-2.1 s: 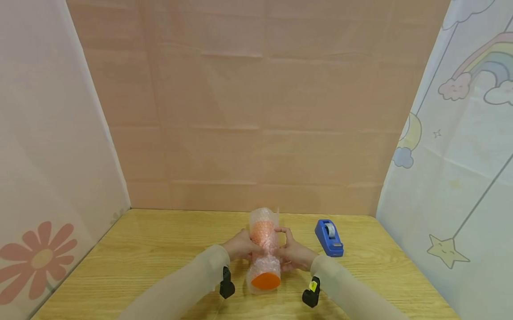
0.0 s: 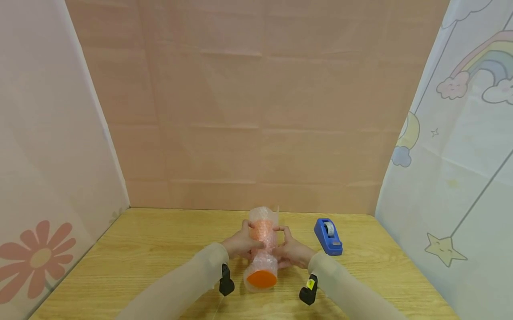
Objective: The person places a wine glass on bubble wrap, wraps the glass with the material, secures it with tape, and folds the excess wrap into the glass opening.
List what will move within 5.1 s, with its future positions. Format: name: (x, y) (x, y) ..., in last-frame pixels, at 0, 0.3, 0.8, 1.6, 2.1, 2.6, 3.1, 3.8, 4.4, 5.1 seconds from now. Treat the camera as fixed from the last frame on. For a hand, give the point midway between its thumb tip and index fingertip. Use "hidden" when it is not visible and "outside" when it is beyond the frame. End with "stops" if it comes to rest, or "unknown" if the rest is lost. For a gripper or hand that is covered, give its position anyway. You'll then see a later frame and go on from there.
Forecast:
right hand: (276, 243) (276, 243) (278, 242) (344, 237) (344, 245) (345, 245) (344, 242) (340, 240) (342, 238) (347, 240)

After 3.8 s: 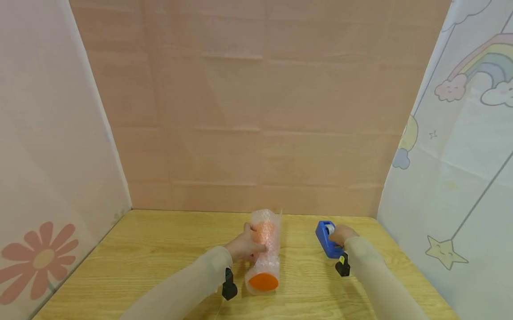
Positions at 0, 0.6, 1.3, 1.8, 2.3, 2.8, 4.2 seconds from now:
piece of clear tape: hidden hidden (335, 238) (335, 241) (335, 244) (336, 246) (340, 253)
right hand: (341, 244) (342, 242) (348, 244) (349, 250) (346, 253) (346, 253) (354, 265)

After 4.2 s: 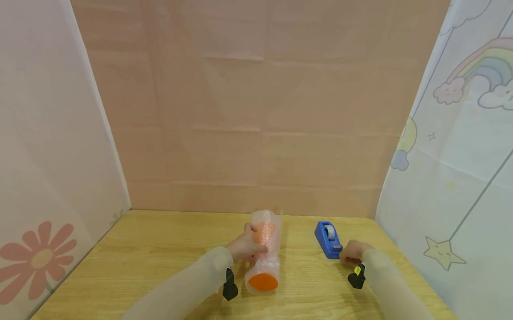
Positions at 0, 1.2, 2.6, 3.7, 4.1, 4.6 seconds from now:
piece of clear tape: (340, 253) (279, 228) (274, 233) (273, 233) hidden hidden
right hand: (353, 266) (280, 233) (278, 237) (275, 242) (276, 239) (275, 238)

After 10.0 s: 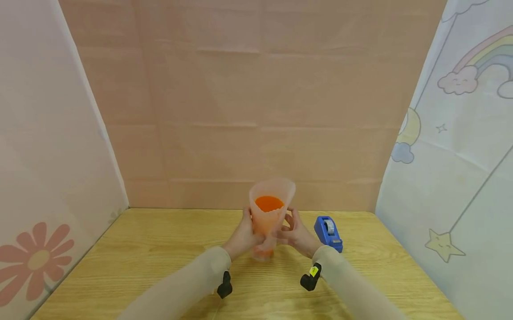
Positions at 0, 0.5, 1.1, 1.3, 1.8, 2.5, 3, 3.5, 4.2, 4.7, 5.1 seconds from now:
right hand: (281, 221) (282, 228) (281, 224) (281, 223) (281, 215) (281, 205) (278, 211) (274, 217) (280, 227) (279, 226) (281, 220)

